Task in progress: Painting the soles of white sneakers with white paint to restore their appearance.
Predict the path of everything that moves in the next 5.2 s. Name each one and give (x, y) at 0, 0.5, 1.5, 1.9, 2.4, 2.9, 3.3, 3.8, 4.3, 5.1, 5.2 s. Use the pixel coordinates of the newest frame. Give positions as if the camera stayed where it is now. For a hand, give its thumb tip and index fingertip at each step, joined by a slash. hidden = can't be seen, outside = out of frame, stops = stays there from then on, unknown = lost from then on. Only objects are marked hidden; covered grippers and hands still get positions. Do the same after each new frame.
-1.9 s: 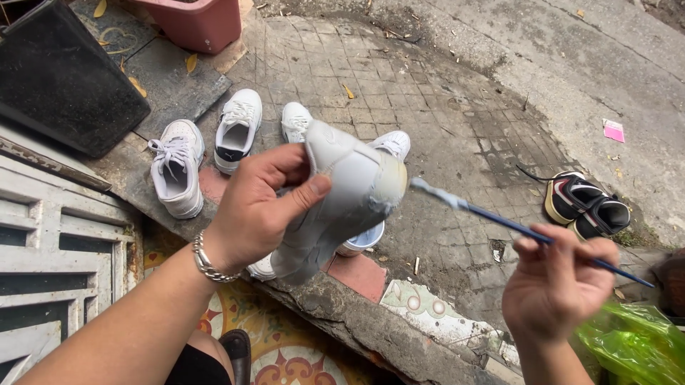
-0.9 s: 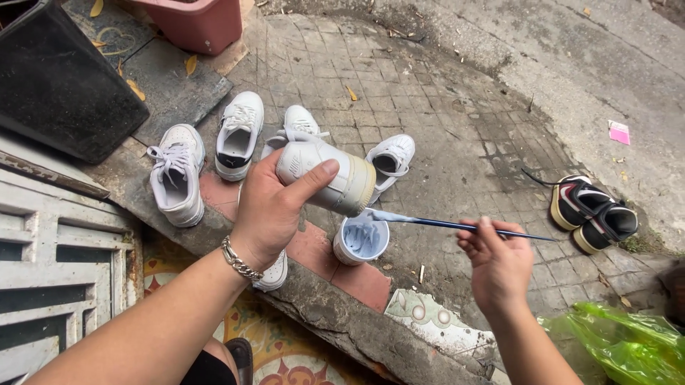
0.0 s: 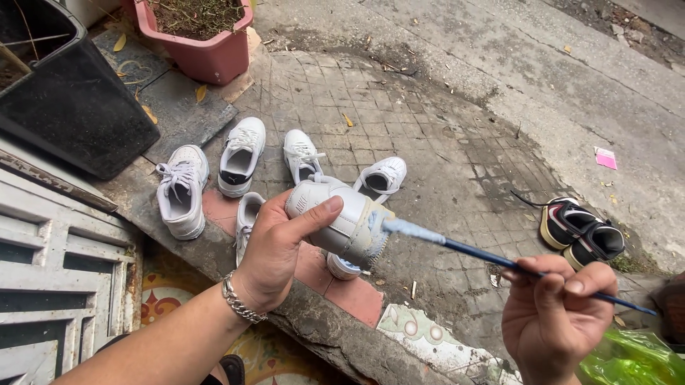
white sneaker with yellowed sole: (342, 219) (344, 221) (358, 226) (359, 221) (356, 217) (362, 220) (316, 187) (308, 180) (319, 167) (404, 232) (401, 233)
blue paintbrush: (512, 265) (517, 265) (522, 284) (518, 286) (520, 287) (510, 277) (450, 242) (382, 254) (461, 255) (537, 341) (518, 370)
left hand: (336, 201)/(342, 199) (333, 200)/(340, 192) (355, 255)/(362, 240) (359, 249)/(359, 244) (361, 247)/(357, 244) (356, 253)/(352, 250) (300, 194)/(310, 176) (271, 186)/(287, 179) (310, 212)/(282, 228) (361, 280)/(314, 269) (359, 280)/(312, 270)
right hand: (551, 281)/(571, 289) (562, 278)/(580, 285) (564, 281)/(581, 285) (560, 281)/(580, 289) (559, 288)/(579, 296) (553, 268)/(565, 273) (454, 239)/(466, 241) (371, 254)/(378, 254) (487, 253)/(494, 258) (575, 359)/(597, 379) (559, 374)/outside

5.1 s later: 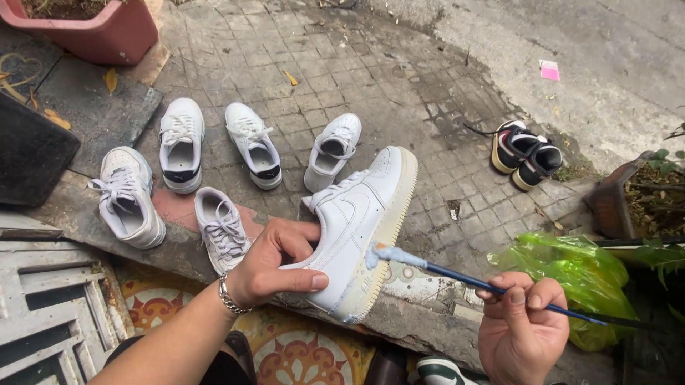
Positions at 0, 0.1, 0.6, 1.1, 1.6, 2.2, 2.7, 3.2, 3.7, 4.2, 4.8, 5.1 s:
white sneaker with yellowed sole: (359, 227) (357, 228) (345, 232) (339, 244) (331, 242) (319, 239) (321, 232) (326, 240) (330, 242) (307, 196) (252, 146) (259, 159)
blue paintbrush: (484, 286) (470, 314) (468, 293) (459, 314) (470, 301) (457, 327) (471, 297) (471, 318) (471, 317) (473, 254) (339, 221) (367, 212)
left hand: (326, 285)/(282, 280) (324, 285)/(280, 281) (312, 293)/(261, 278) (301, 306)/(248, 289) (292, 304)/(242, 289) (291, 300)/(243, 297) (301, 298)/(245, 292) (301, 304)/(245, 298) (302, 308)/(246, 302) (281, 264)/(242, 214) (263, 200)/(220, 183) (243, 169)/(212, 179)
right hand: (513, 296)/(529, 308) (500, 312)/(520, 323) (497, 299)/(514, 311) (490, 315)/(509, 326) (499, 304)/(517, 318) (491, 318)/(510, 328) (496, 292)/(515, 304) (497, 309)/(515, 317) (497, 305)/(513, 313) (483, 251)/(495, 260) (329, 220)/(335, 222) (364, 206)/(373, 208)

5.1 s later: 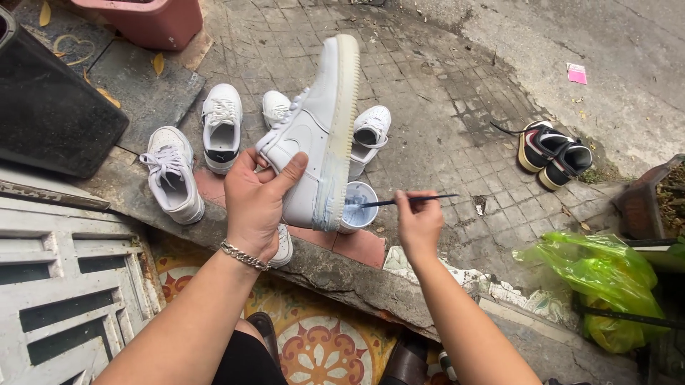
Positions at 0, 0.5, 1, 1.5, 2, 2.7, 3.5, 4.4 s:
white sneaker with yellowed sole: (316, 137) (360, 197) (382, 229) (380, 227) (385, 229) (387, 231) (386, 229) (388, 235)
blue paintbrush: (401, 201) (502, 244) (511, 277) (496, 287) (500, 286) (512, 282) (512, 284) (558, 261)
left hand: (302, 146)/(270, 155) (348, 204)/(310, 189) (365, 229)/(331, 214) (367, 226)/(332, 214) (370, 231)/(330, 220) (366, 235)/(328, 221) (364, 231)/(326, 220) (365, 241)/(327, 226)
right hand: (398, 195)/(407, 197) (533, 248)/(541, 251) (539, 289)/(556, 301) (525, 292)/(541, 303) (533, 290)/(549, 303) (542, 286)/(558, 297) (542, 287)/(558, 298) (582, 272)/(595, 285)

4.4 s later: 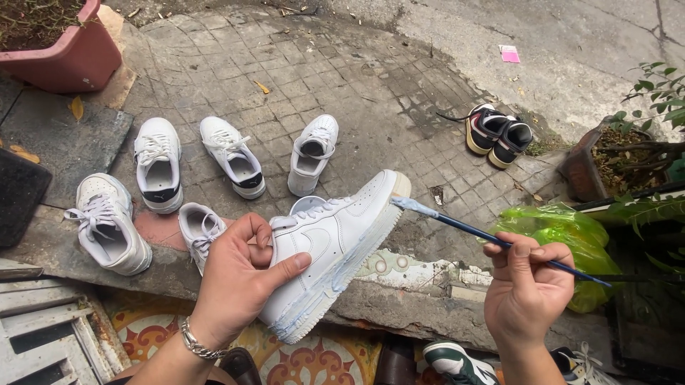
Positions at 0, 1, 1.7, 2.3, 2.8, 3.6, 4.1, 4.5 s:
white sneaker with yellowed sole: (330, 248) (226, 150) (234, 173) (312, 244) (324, 250) stops
blue paintbrush: (498, 242) (381, 225) (358, 208) (484, 247) (484, 260) (509, 241) (495, 264) (487, 276)
left hand: (307, 259)/(264, 251) (224, 194)/(189, 203) (212, 190)/(181, 188) (287, 230)/(265, 229) (293, 240)/(271, 237) (292, 244)/(269, 242) stops
right hand: (520, 249)/(533, 259) (374, 220)/(383, 225) (359, 198)/(370, 201) (517, 251)/(530, 257) (517, 262)/(532, 268) (539, 250)/(553, 259) (528, 257)/(538, 265) (526, 266)/(536, 273)

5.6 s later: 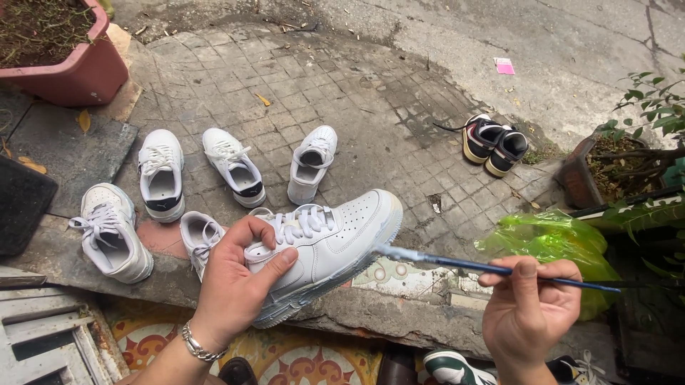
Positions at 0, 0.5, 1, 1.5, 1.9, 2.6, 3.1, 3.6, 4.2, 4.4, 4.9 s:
white sneaker with yellowed sole: (321, 251) (319, 245) (249, 152) (263, 187) (287, 221) (302, 252) (306, 258) (308, 268) (302, 256) stops
blue paintbrush: (495, 269) (497, 236) (347, 222) (352, 216) (458, 219) (484, 270) (487, 252) (480, 280) (492, 261) (492, 270) (481, 242)
left hand: (290, 251)/(269, 250) (282, 248)/(264, 246) (231, 204)/(185, 204) (209, 190)/(180, 210) (263, 209)/(212, 214) (275, 237)/(221, 236) (278, 247)/(221, 241) (281, 261)/(216, 255) (278, 241)/(223, 241) stops
right hand: (529, 259)/(538, 265) (529, 231)/(533, 247) (341, 219)/(348, 222) (347, 208)/(355, 211) (490, 217)/(489, 225) (528, 259)/(541, 264) (531, 254)/(541, 258) (522, 258)/(535, 262) (530, 260)/(544, 264) (529, 263)/(544, 268) (519, 245)/(532, 248)

